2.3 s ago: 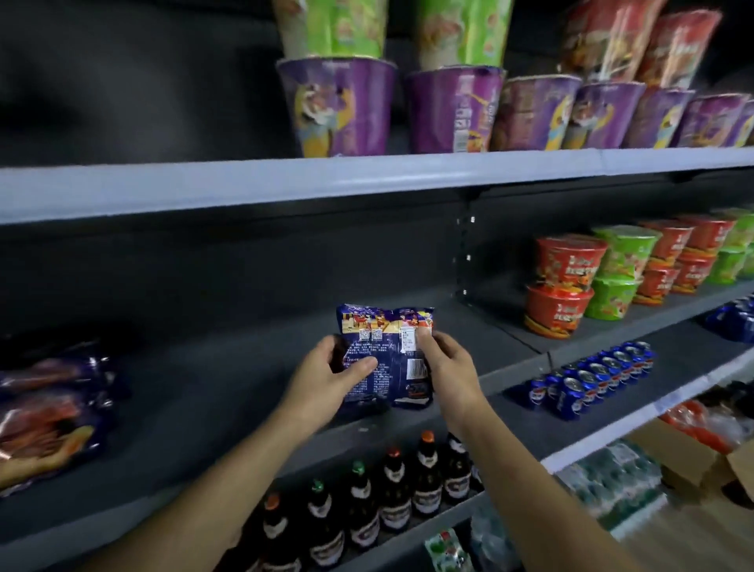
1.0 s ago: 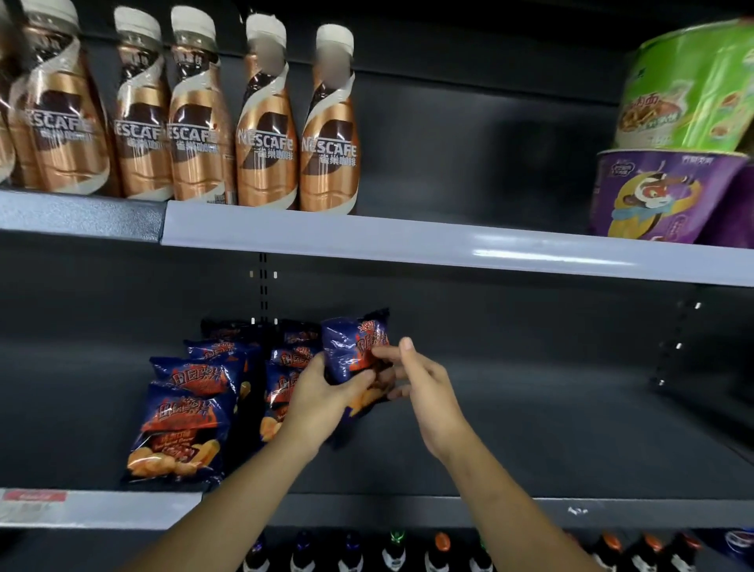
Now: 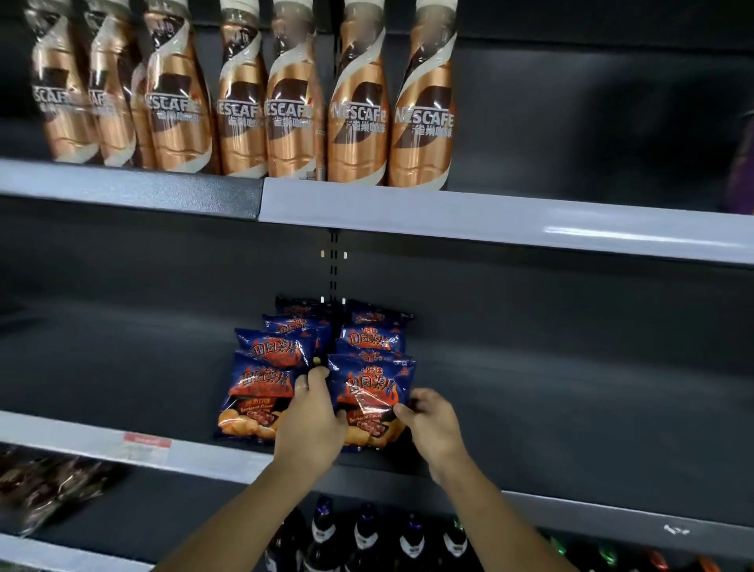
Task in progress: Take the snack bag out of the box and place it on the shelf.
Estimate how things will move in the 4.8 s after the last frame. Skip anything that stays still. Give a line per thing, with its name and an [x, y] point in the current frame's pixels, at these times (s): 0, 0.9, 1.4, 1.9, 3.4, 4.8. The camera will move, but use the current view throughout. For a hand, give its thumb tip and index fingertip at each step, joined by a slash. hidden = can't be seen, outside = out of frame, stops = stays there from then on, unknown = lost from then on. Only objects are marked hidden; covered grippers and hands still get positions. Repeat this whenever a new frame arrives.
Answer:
left hand: [343, 408]/[325, 370] [411, 395]/[411, 397] outside outside outside [746, 524]/[713, 482]
right hand: [396, 407]/[399, 396] [470, 353]/[466, 350] outside unknown

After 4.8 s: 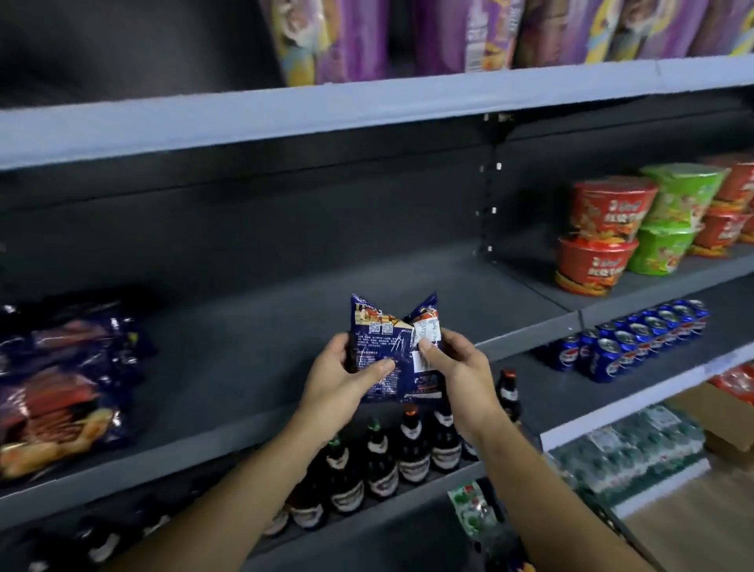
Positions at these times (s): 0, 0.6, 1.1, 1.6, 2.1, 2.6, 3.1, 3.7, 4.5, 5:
dark blue chip bag: [396, 350] [171, 321] [188, 292] [172, 292] [205, 301] [187, 302] [175, 314] [165, 310] stops
left hand: [391, 365]/[376, 343] [189, 333]/[173, 318] [196, 317]/[176, 293] [213, 300]/[200, 291] [204, 312]/[195, 300] [196, 337]/[167, 318] [189, 351]/[179, 330] [220, 348]/[222, 346] [651, 447]/[653, 457] outside
right hand: [421, 344]/[419, 334] [221, 309]/[218, 303] [233, 287]/[236, 279] [236, 280]/[216, 282] [246, 287]/[242, 292] [229, 302]/[224, 294] [213, 315]/[208, 310] [247, 294]/[241, 296] [749, 389]/outside outside

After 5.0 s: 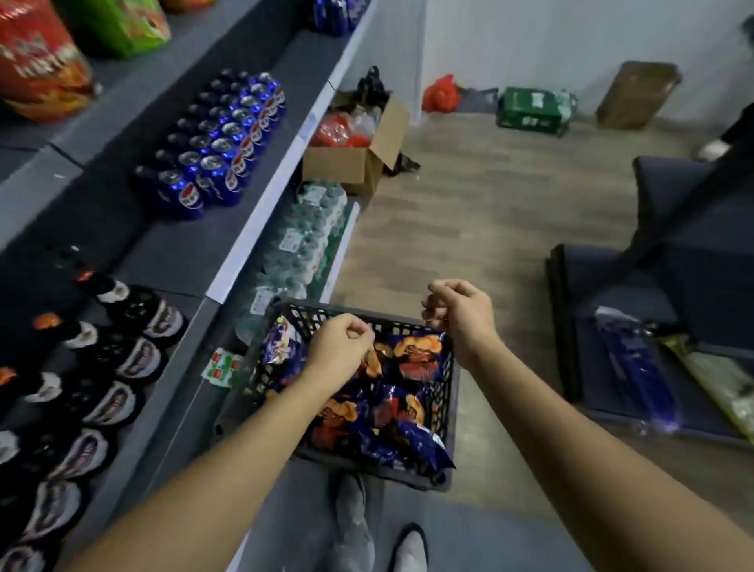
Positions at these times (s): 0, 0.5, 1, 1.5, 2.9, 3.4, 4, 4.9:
dark blue chip bag: [397, 409] [399, 399] [402, 375] [340, 279] hidden hidden hidden hidden
left hand: [371, 332]/[370, 339] [393, 439]/[404, 406] [390, 359]/[390, 359] [318, 256]/[314, 262] unknown
right hand: [434, 291]/[433, 293] [434, 388]/[430, 389] [429, 352]/[424, 362] [352, 257]/[352, 258] unknown

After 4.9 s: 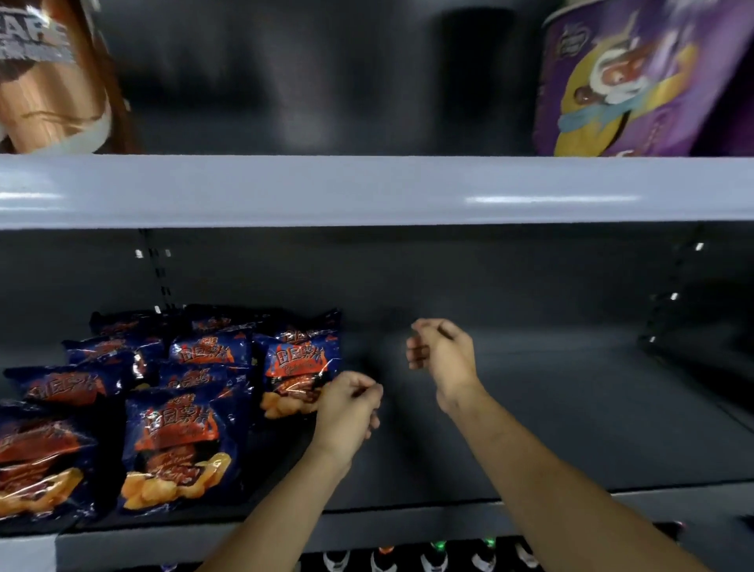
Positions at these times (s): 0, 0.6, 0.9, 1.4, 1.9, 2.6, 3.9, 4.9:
dark blue chip bag: outside outside outside outside outside outside [596, 382] [339, 358]
left hand: [376, 390]/[376, 390] outside outside outside outside outside [579, 405]/[566, 375] [379, 383]/[352, 353]
right hand: [418, 329]/[413, 330] outside outside outside outside outside [624, 367]/[602, 359] [394, 317]/[356, 330]

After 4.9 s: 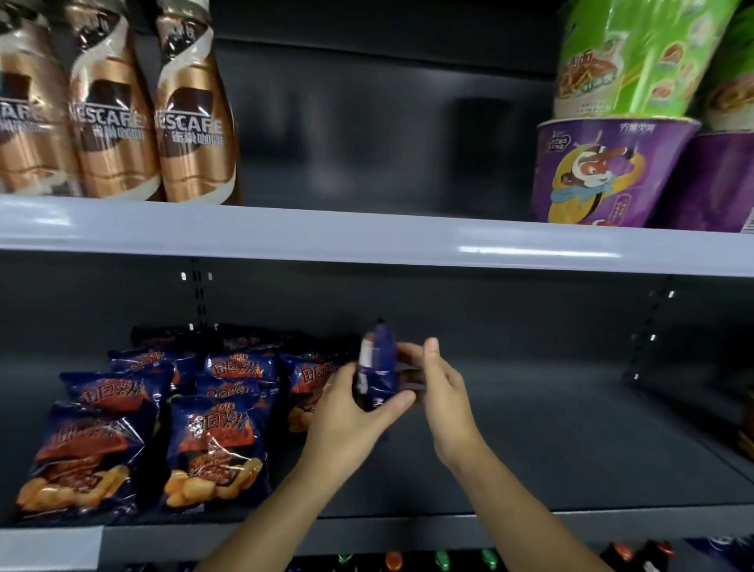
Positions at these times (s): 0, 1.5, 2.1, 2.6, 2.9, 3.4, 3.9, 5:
dark blue chip bag: [378, 372] [320, 407] [351, 425] stops
left hand: [409, 395]/[384, 370] [326, 437]/[316, 404] [426, 452]/[425, 453] outside outside outside outside outside
right hand: [423, 340]/[388, 350] [344, 420]/[344, 411] [461, 381]/[454, 380] outside outside outside outside outside

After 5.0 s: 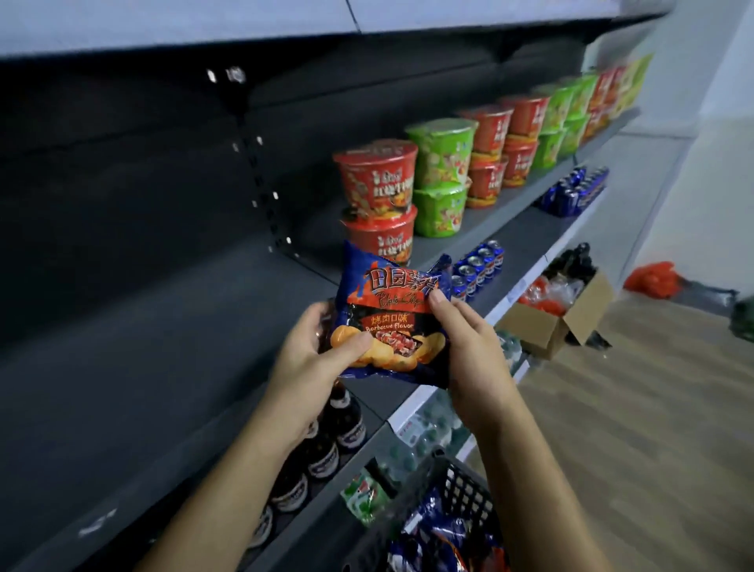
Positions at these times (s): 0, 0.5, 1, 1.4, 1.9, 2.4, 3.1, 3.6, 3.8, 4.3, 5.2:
dark blue chip bag: [391, 318] outside outside outside outside outside hidden hidden hidden hidden hidden
dark blue chip bag: [456, 565] [456, 565] [456, 565] [456, 565] [456, 565] [456, 565] [456, 565] [456, 565] [456, 561] [460, 567] [468, 410]
left hand: [370, 339]/[358, 305] outside outside outside outside outside [441, 487]/[434, 496] [476, 553]/[462, 543] [448, 563]/[449, 528] [452, 561]/[454, 549] [470, 417]/[442, 388]
right hand: [429, 292]/[415, 307] outside outside outside outside outside [503, 440]/[502, 441] [540, 568]/[535, 570] [512, 564]/[505, 569] [488, 567]/[492, 571] [480, 428]/[483, 416]

